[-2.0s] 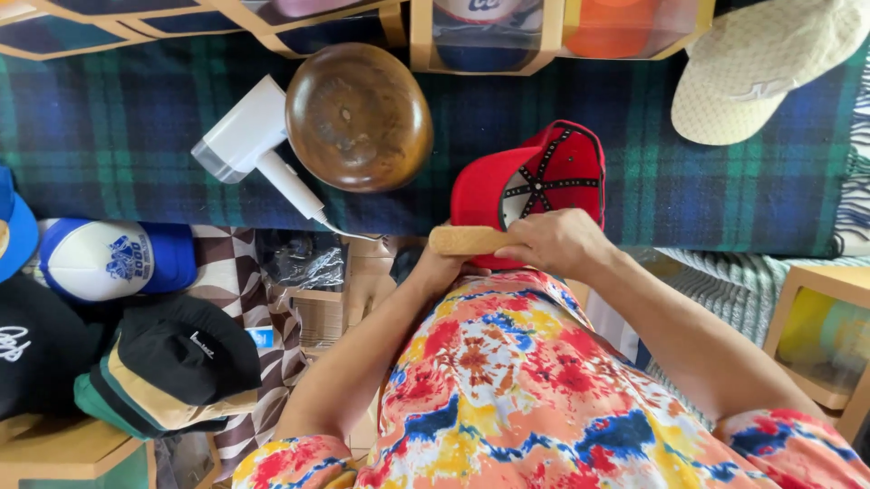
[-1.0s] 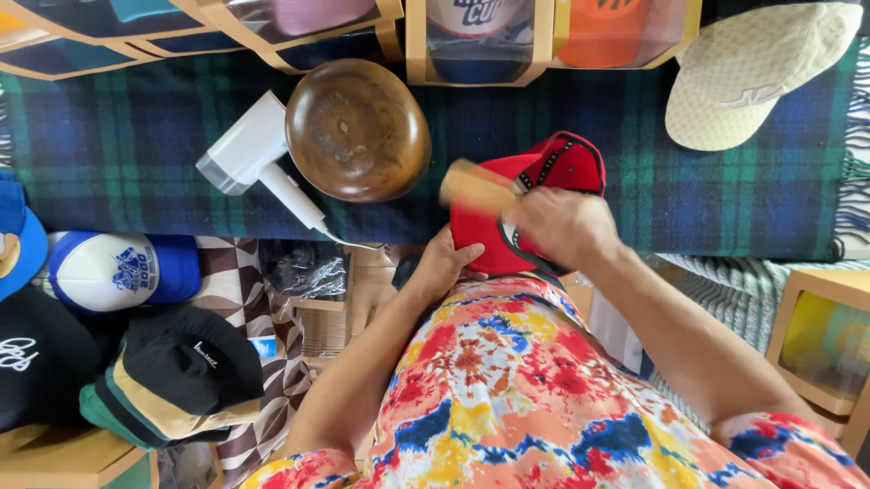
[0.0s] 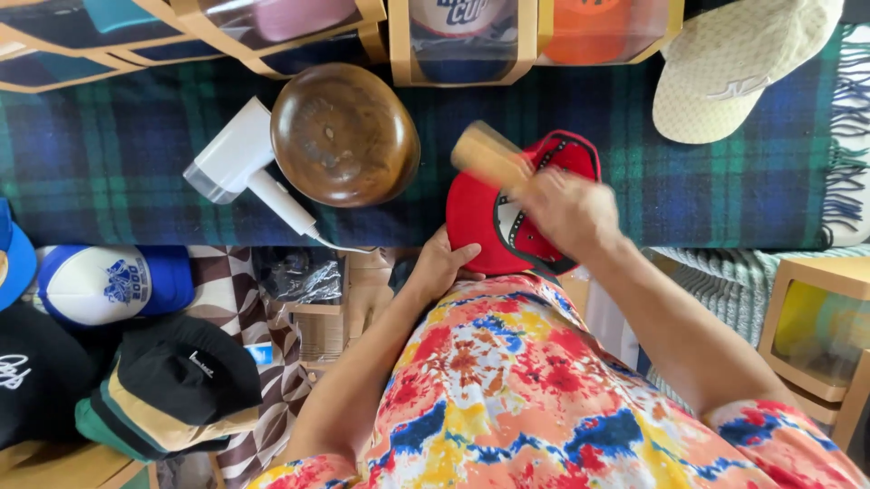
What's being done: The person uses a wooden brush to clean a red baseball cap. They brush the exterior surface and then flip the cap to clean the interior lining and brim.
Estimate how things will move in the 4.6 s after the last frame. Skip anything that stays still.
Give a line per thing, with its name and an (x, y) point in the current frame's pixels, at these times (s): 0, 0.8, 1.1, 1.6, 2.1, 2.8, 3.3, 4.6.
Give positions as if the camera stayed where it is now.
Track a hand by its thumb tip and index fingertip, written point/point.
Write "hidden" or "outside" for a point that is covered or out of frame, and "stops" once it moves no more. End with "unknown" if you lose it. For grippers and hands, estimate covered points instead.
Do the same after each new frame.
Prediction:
red baseball cap: (519, 204) (524, 195) (521, 192) (514, 201) (520, 204) (512, 153) stops
wooden brush: (495, 159) (473, 233) (464, 230) (537, 124) (534, 155) (556, 211) (547, 223) (513, 249)
left hand: (480, 244)/(473, 223) (474, 245)/(470, 230) (477, 245)/(473, 230) (484, 244)/(478, 224) (495, 183)/(494, 179) (490, 208)/(485, 199) (476, 206)/(474, 196) (479, 212)/(475, 202)
right hand: (522, 200)/(536, 200) (502, 250)/(522, 250) (502, 245)/(514, 249) (541, 160)/(562, 171) (551, 193)/(570, 193) (563, 242)/(585, 251) (561, 245)/(581, 250) (534, 273)/(556, 270)

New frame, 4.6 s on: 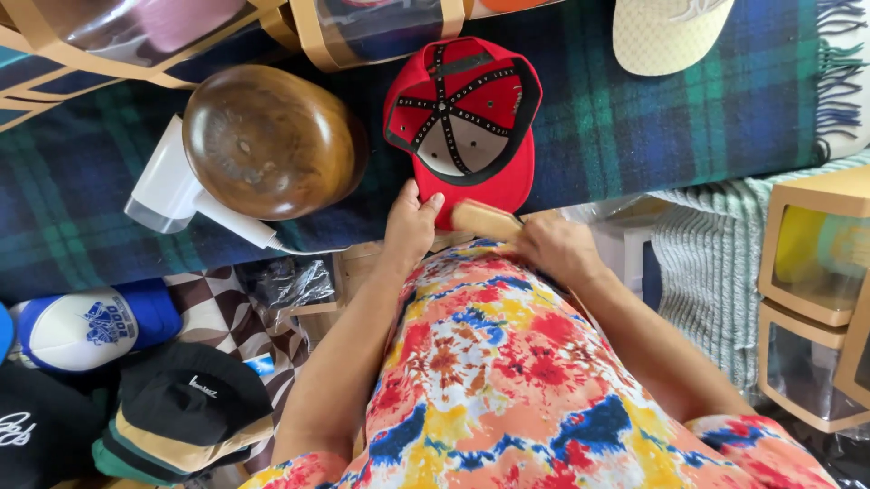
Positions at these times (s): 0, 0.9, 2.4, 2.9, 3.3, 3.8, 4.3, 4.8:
red baseball cap: (464, 129) (466, 135) (464, 139) (469, 149) (466, 153) (476, 141) (476, 155) (473, 142)
wooden brush: (488, 223) (553, 157) (506, 210) (437, 196) (473, 174) (450, 180) (511, 159) (474, 163)
left hand: (439, 194)/(435, 183) (445, 196)/(444, 186) (441, 203)/(439, 190) (436, 209)/(430, 195) (440, 210)/(435, 198) (439, 200)/(433, 193) (434, 209)/(431, 206) (433, 202)/(430, 201)
right hand: (513, 244)/(535, 238) (558, 193)/(579, 202) (529, 233)/(550, 231) (466, 223)/(462, 202) (492, 203)/(497, 193) (478, 209)/(473, 187) (532, 175)/(544, 178) (511, 194)/(500, 179)

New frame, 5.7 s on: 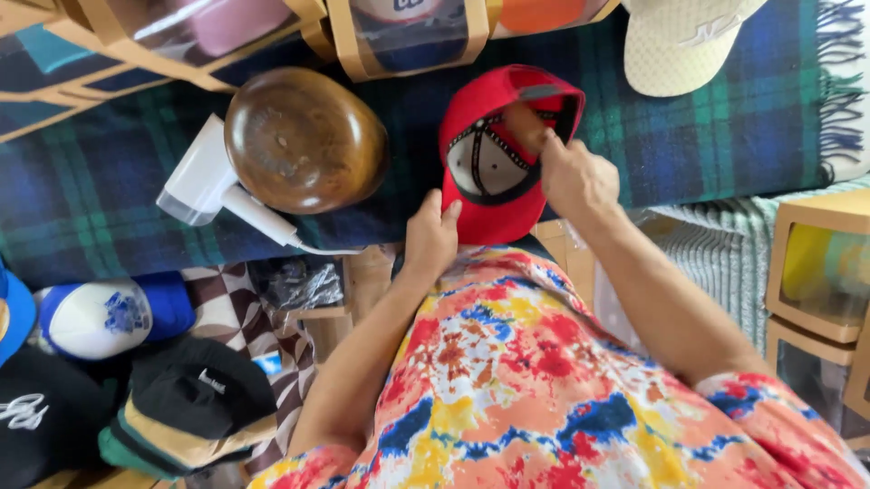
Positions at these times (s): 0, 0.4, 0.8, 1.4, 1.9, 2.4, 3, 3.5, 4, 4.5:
red baseball cap: (506, 152) (501, 154) (490, 153) (483, 159) (493, 160) (501, 141) (495, 138) (491, 143) (489, 143) (479, 145)
wooden brush: (529, 130) (524, 145) (481, 170) (517, 166) (471, 168) (547, 140) (513, 160) (501, 191) (536, 136) (477, 188)
left hand: (456, 201)/(447, 207) (450, 205)/(446, 209) (454, 209)/(448, 210) (441, 206)/(435, 203) (451, 195)/(442, 185) (454, 199)/(416, 172) (440, 194)/(432, 190) (432, 198)/(424, 197) (427, 193)/(423, 196) (421, 194)/(412, 192)
right hand: (550, 160)/(550, 137) (546, 173)/(547, 163) (507, 189)/(502, 175) (540, 179)/(548, 181) (497, 196)/(492, 181) (561, 168)/(559, 160) (525, 197)/(537, 195) (515, 224)/(533, 227) (535, 169)/(558, 176) (494, 218)/(514, 219)

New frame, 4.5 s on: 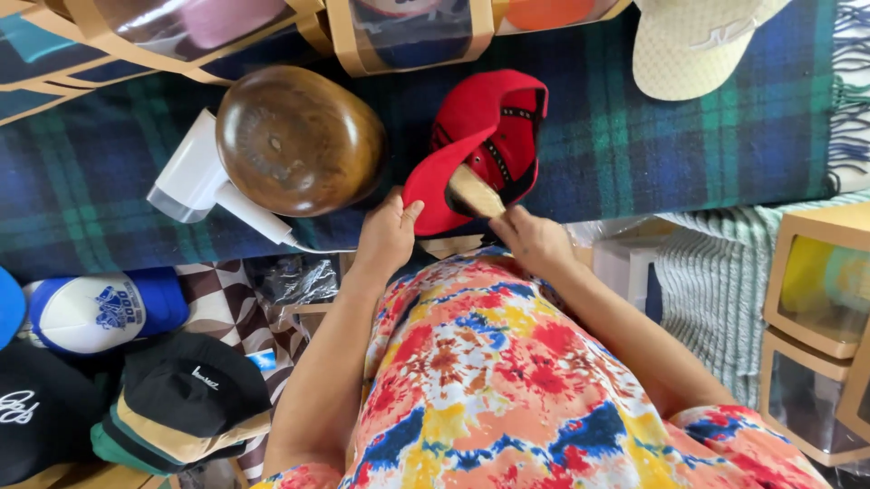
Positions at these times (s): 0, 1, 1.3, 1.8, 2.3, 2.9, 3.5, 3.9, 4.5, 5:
red baseball cap: (480, 151) (491, 163) (487, 161) (492, 159) (491, 166) (476, 158) (493, 155) (493, 161) (495, 169) (497, 145)
wooden brush: (477, 193) (537, 149) (529, 165) (480, 205) (546, 153) (466, 184) (530, 177) (482, 203) (558, 172) (535, 192)
left hand: (420, 200)/(410, 197) (432, 210)/(421, 201) (427, 207)/(416, 200) (439, 210)/(428, 203) (427, 210)/(413, 204) (423, 214)/(411, 207) (439, 207)/(430, 202) (440, 215)/(430, 211) (443, 198)/(433, 190) (453, 166)/(445, 178)
right hand: (493, 224)/(513, 226) (534, 180)/(559, 189) (535, 202)/(557, 206) (496, 238)/(510, 234) (545, 180)/(566, 188) (480, 210)/(487, 222) (539, 211)/(558, 223) (494, 232)/(515, 228) (563, 202)/(583, 217) (555, 223)/(572, 238)

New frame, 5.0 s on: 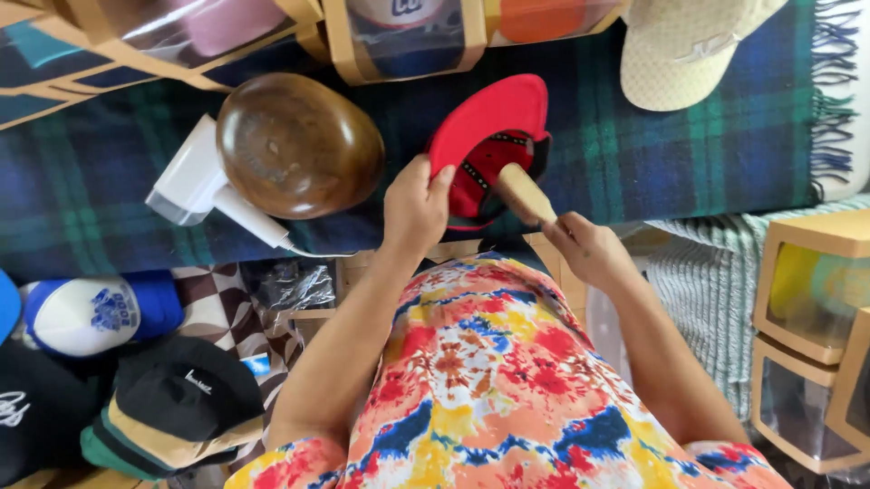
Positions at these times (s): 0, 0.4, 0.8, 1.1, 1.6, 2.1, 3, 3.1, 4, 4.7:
red baseball cap: (489, 149) (497, 108) (497, 133) (505, 139) (499, 135) (512, 147) (517, 157) (516, 158) (497, 147) (510, 151)
wooden brush: (527, 197) (501, 138) (499, 173) (471, 216) (528, 174) (489, 212) (494, 206) (523, 165) (490, 161) (510, 172)
left hand: (447, 169)/(439, 181) (462, 104)/(455, 108) (466, 116)/(451, 127) (482, 116)/(474, 116) (470, 128)/(460, 128) (493, 136)/(481, 136) (489, 145)/(478, 145) (493, 138)/(480, 139) (469, 124)/(446, 138) (500, 141)/(486, 141)
right hand: (546, 227)/(563, 242) (517, 180)/(533, 178) (525, 200)/(553, 206) (496, 235)/(514, 226) (541, 208)/(563, 208) (523, 240)/(532, 235) (519, 233)/(537, 224) (533, 200)/(554, 199) (506, 185)/(528, 185) (528, 194)/(533, 195)

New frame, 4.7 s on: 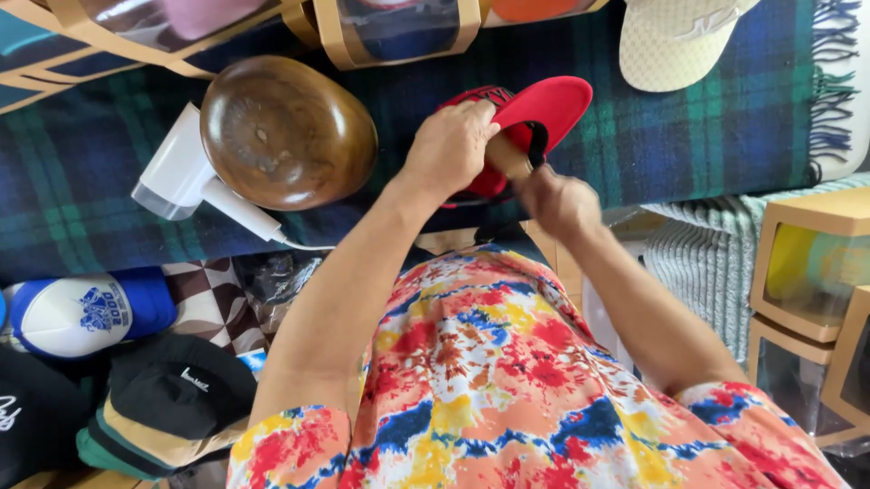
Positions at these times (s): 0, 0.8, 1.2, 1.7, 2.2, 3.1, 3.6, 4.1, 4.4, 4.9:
red baseball cap: (511, 137) (500, 120) (505, 118) (505, 121) (501, 118) (517, 131) (513, 135) (518, 125) (511, 130) (501, 135)
wooden brush: (510, 159) (526, 138) (494, 186) (492, 170) (490, 192) (484, 189) (481, 169) (496, 174) (479, 175) (498, 162)
left hand: (501, 126)/(487, 127) (493, 100)/(487, 104) (498, 95)/(485, 104) (494, 102)/(481, 107) (481, 99)/(468, 108) (496, 115)/(479, 119) (492, 115)/(475, 121) (505, 121)/(488, 124) (496, 119)/(478, 123) (487, 116)/(470, 119)
right hand: (529, 182)/(533, 183) (538, 169)/(558, 176) (513, 216)/(528, 211) (512, 195)/(526, 189) (518, 221)/(521, 213) (503, 216)/(517, 213) (501, 193)/(520, 189) (513, 198)/(531, 194) (488, 199)/(506, 190) (522, 197)/(539, 197)

